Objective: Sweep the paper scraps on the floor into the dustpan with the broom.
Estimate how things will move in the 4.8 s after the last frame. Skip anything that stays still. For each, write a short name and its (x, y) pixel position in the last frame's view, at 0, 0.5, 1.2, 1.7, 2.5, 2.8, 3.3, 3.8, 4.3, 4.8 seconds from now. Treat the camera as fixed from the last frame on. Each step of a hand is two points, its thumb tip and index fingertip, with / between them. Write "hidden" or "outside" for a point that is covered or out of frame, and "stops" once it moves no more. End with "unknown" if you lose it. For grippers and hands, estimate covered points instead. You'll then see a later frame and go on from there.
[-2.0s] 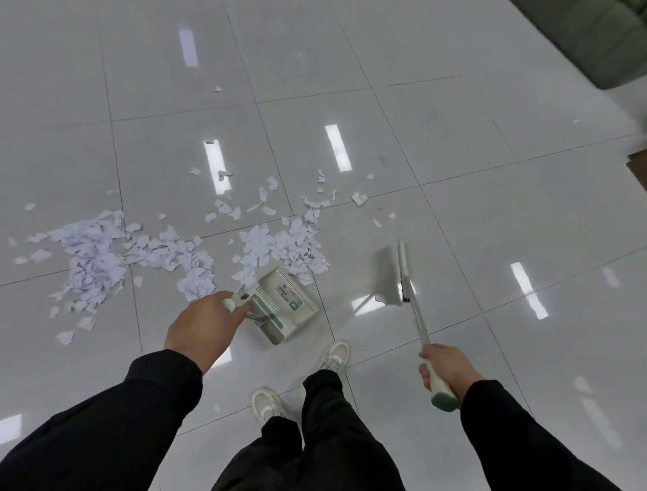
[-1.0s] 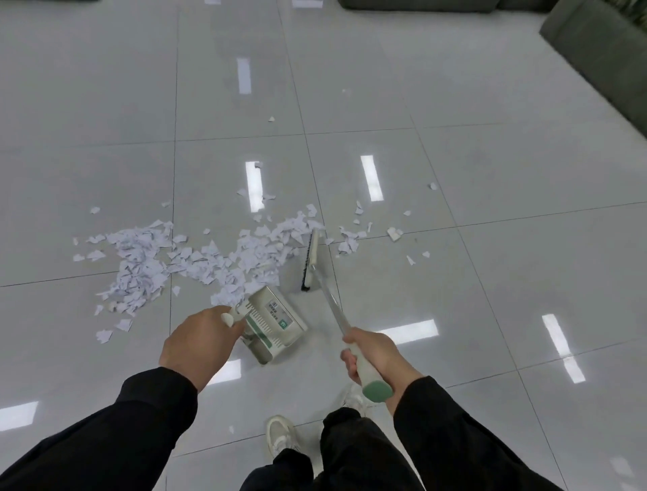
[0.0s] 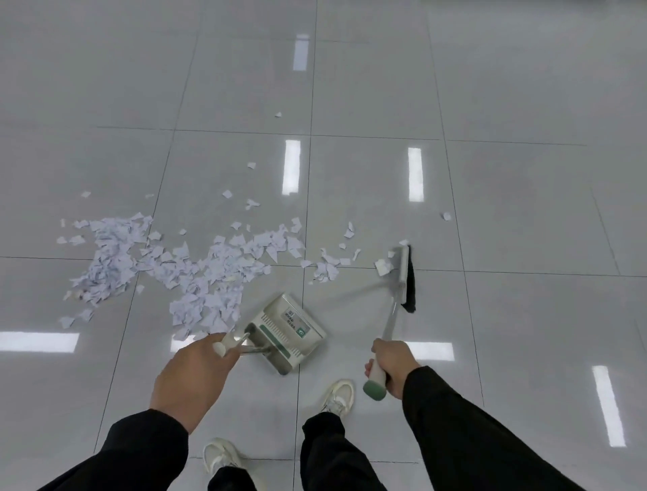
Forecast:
white broom with green-tipped handle: (391, 319) (296, 287) (420, 334) (292, 258) (477, 177) (465, 157) (316, 133) (214, 145) (269, 34) (271, 43)
white long-handled dustpan: (283, 333) (261, 326) (284, 300) (220, 273) (318, 169) (347, 137) (275, 133) (210, 151) (220, 87) (222, 54)
pile of white paper scraps: (182, 270) (182, 262) (172, 262) (172, 262) (172, 262) (172, 262) (172, 262) (134, 156) (168, 268) (168, 268)
left hand: (238, 336)/(232, 356) (223, 331)/(220, 345) (251, 296)/(243, 313) (197, 263)/(188, 276) (290, 163)/(286, 175) (315, 136)/(314, 151) (255, 143)/(256, 155) (194, 158)/(196, 174) (195, 105)/(200, 107) (201, 62)/(209, 83)
right hand: (375, 353)/(373, 355) (296, 317)/(291, 319) (418, 371)/(416, 373) (297, 286)/(299, 289) (480, 200)/(478, 206) (465, 178)/(463, 183) (325, 158)/(326, 164) (235, 152)/(235, 161) (289, 47)/(290, 55) (282, 60)/(285, 66)

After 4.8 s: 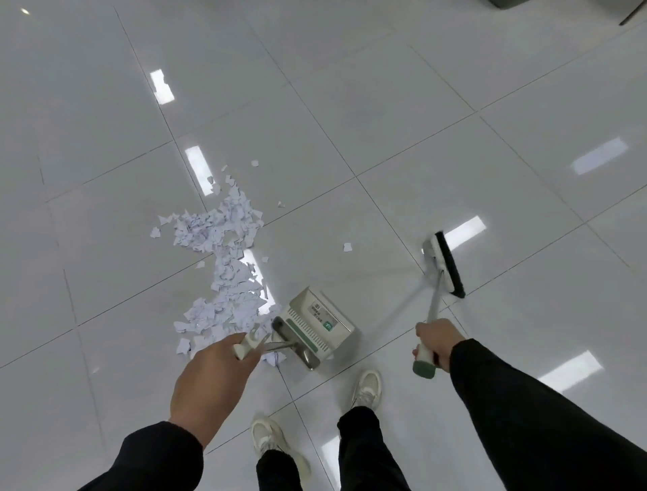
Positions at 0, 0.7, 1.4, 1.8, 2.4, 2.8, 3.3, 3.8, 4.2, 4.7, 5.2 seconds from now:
white broom with green-tipped handle: (436, 302) (261, 323) outside outside outside (110, 454) (106, 477) (114, 376) (132, 355) outside outside
white long-handled dustpan: (311, 328) (198, 363) outside outside outside outside outside (5, 431) outside outside outside
pile of white paper scraps: (227, 271) (227, 271) (227, 271) (227, 271) (227, 271) (32, 372) outside (18, 324) (231, 268) stops
left hand: (262, 335)/(251, 353) (152, 358)/(144, 380) outside outside outside outside/(15, 482) outside outside outside outside outside
right hand: (420, 334)/(420, 337) (275, 370)/(272, 374) outside outside outside outside/(94, 488) outside (113, 401)/(115, 402) (127, 390)/(149, 390) outside outside

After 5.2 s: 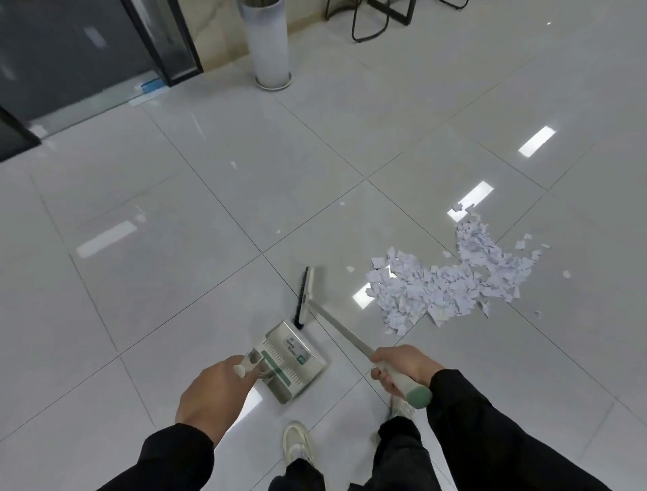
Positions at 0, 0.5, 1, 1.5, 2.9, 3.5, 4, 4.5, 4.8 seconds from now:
white broom with green-tipped handle: (349, 336) (486, 288) (395, 227) (291, 194) (470, 113) (493, 111) (548, 97) (604, 97) (596, 105)
white long-handled dustpan: (286, 361) (382, 317) (359, 257) (258, 207) (404, 77) (448, 48) (519, 46) (600, 43) (624, 46)
pile of white paper scraps: (450, 283) (465, 277) (461, 257) (461, 257) (461, 257) (452, 237) (488, 219) (488, 219) (525, 183)
left hand: (259, 357)/(254, 376) (347, 324)/(353, 341) (321, 268)/(324, 289) (236, 211)/(237, 225) (390, 63)/(380, 73) (434, 33)/(423, 41) (516, 29)/(504, 30) (594, 28)/(580, 31) (630, 38)/(621, 38)
right hand: (371, 363)/(374, 364) (506, 306)/(506, 309) (412, 243)/(412, 246) (307, 207)/(307, 209) (473, 123)/(469, 128) (492, 113)/(489, 120) (550, 95)/(541, 107) (596, 98)/(592, 104) (588, 101)/(583, 106)

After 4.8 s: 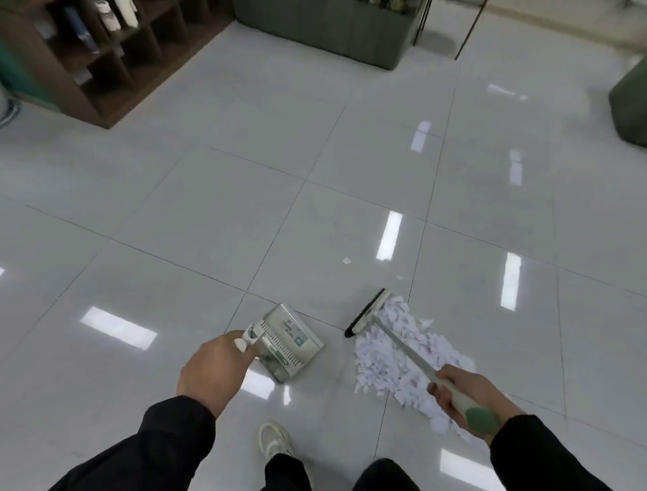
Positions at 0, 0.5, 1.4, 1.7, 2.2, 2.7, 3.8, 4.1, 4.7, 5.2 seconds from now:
white broom with green-tipped handle: (412, 354) (381, 283) (518, 339) (539, 347) (581, 380) (557, 412) (430, 361) (414, 338) (373, 268) (393, 264)
white long-handled dustpan: (283, 342) (312, 301) (408, 255) (417, 249) (476, 256) (504, 276) (395, 224) (385, 215) (383, 210) (379, 207)
pile of white paper scraps: (404, 364) (423, 331) (483, 316) (500, 300) (500, 300) (516, 337) (429, 282) (429, 277) (428, 265) (435, 241)
left hand: (259, 337)/(254, 350) (273, 291)/(266, 308) (388, 231)/(368, 243) (405, 227)/(391, 233) (471, 232)/(454, 235) (485, 236)/(461, 241) (389, 194)/(381, 195) (385, 190)/(373, 191) (384, 188)/(372, 186) (382, 187)/(371, 184)
right hand: (435, 375)/(433, 376) (401, 305)/(396, 308) (541, 360)/(529, 363) (561, 387)/(545, 388) (552, 407)/(548, 406) (535, 431)/(532, 436) (410, 369)/(408, 371) (385, 343)/(379, 345) (361, 262)/(362, 269) (368, 257)/(366, 262)

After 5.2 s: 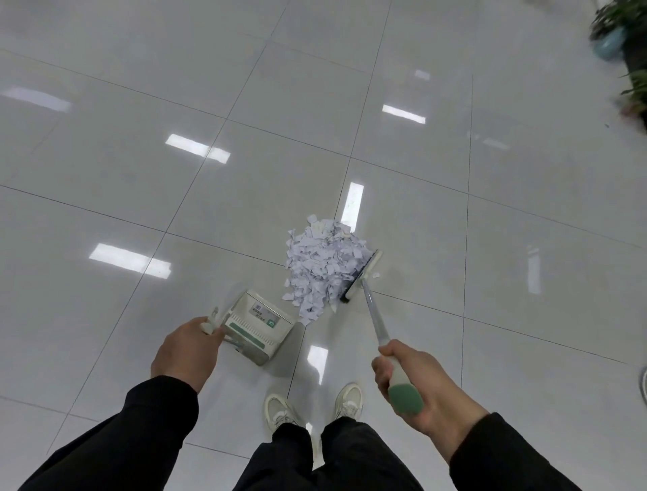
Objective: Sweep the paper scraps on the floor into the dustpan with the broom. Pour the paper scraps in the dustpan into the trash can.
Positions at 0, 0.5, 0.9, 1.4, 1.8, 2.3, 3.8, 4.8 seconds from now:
white broom with green-tipped handle: (377, 322) (331, 334) (392, 304) (446, 306) (458, 291) (523, 380) (489, 194) (352, 302)
white long-handled dustpan: (255, 326) (248, 368) (331, 388) (428, 363) (437, 426) outside (485, 262) (307, 328)
pile of white paper scraps: (323, 265) (334, 270) (373, 260) (403, 259) (397, 274) (322, 258) stops
left hand: (220, 323)/(216, 340) (215, 356)/(215, 368) (254, 394)/(255, 405) (337, 385)/(344, 405) (346, 442)/(354, 468) outside (374, 302)/(379, 326) (286, 337)/(272, 336)
right hand: (377, 354)/(375, 354) (363, 363)/(359, 360) (425, 314)/(422, 314) (488, 303)/(478, 307) (498, 283)/(489, 288) (573, 368)/(553, 368) (535, 191)/(515, 194) (377, 297)/(369, 296)

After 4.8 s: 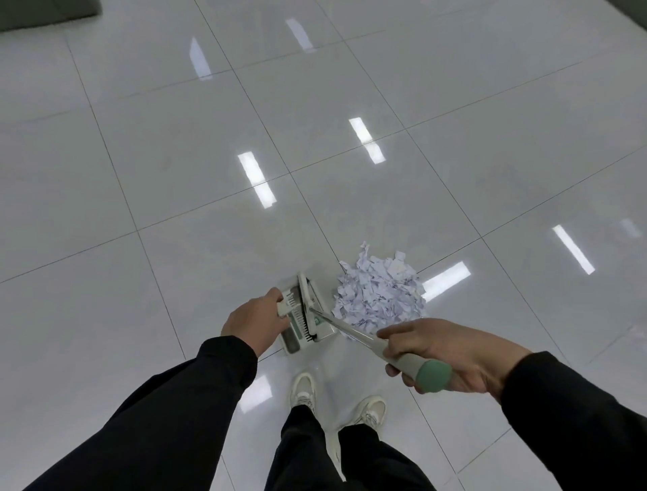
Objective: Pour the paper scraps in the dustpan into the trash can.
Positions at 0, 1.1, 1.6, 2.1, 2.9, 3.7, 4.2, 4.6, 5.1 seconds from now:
white broom with green-tipped handle: (359, 336) outside outside outside outside outside outside outside outside
white long-handled dustpan: (303, 317) outside hidden hidden hidden hidden hidden hidden hidden
left hand: (287, 312)/(278, 301) (551, 261)/(526, 248) outside outside outside outside outside outside outside
right hand: (384, 354)/(380, 348) outside outside outside outside outside outside outside outside

